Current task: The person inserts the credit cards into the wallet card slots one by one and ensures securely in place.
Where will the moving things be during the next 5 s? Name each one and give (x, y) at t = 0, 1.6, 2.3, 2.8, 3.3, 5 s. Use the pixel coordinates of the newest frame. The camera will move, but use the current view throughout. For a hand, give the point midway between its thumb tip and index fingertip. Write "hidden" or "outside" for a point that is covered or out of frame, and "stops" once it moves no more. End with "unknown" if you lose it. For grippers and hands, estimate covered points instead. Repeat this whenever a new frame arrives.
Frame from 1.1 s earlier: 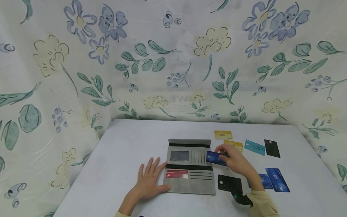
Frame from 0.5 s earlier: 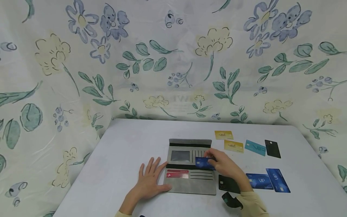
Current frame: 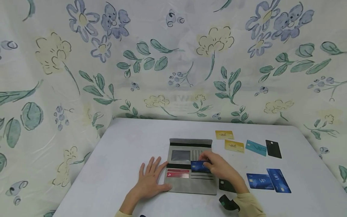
right hand: (192, 161) (192, 164) (191, 166) (192, 167) (191, 170) (189, 171)

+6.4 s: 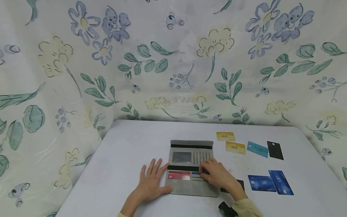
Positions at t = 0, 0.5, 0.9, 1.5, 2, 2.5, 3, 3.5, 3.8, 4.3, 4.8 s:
gold VIP card: (236, 148) (236, 148) (236, 148) (234, 147) (235, 150) (236, 153) (237, 153) (236, 152) (236, 152) (235, 153) (229, 154)
right hand: (191, 173) (203, 154) (221, 144) (226, 147) (227, 151) (229, 154) (229, 154) (230, 151) (230, 150) (229, 149) (223, 150)

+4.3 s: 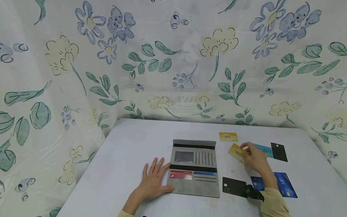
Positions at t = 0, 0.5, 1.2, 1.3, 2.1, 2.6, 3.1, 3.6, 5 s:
gold VIP card: (238, 153) (232, 155) (227, 156) (226, 156) (222, 157) (218, 158) (212, 163) (206, 168) (205, 173)
right hand: (232, 150) (226, 150) (220, 150) (219, 151) (215, 151) (211, 153) (205, 157) (199, 162) (195, 169)

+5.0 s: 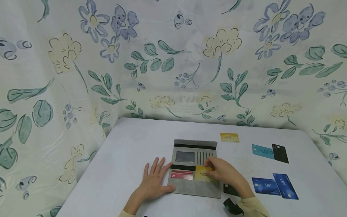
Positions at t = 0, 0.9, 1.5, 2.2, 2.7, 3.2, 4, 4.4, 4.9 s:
right hand: (196, 170) (196, 173) (196, 175) (195, 179) (194, 180) (195, 181) (195, 180) (199, 177) (214, 160)

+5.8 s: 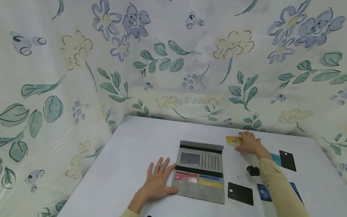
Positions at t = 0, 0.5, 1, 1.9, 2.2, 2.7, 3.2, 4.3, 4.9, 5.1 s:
gold VIP card: (235, 141) (234, 142) (235, 142) (237, 143) (237, 143) (237, 142) (237, 143) (239, 155) (227, 158) (222, 158)
right hand: (227, 141) (227, 143) (228, 144) (230, 144) (231, 144) (231, 143) (232, 142) (232, 152) (220, 154) (216, 154)

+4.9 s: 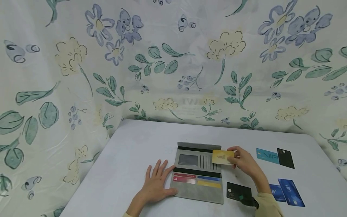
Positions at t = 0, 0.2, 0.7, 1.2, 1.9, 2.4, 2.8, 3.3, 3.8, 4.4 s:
gold VIP card: (223, 157) (219, 158) (214, 160) (211, 160) (210, 161) (210, 162) (209, 162) (204, 161) (201, 160) (197, 160)
right hand: (218, 154) (213, 154) (209, 156) (207, 155) (204, 157) (203, 162) (202, 161) (199, 161) (197, 159) (191, 159)

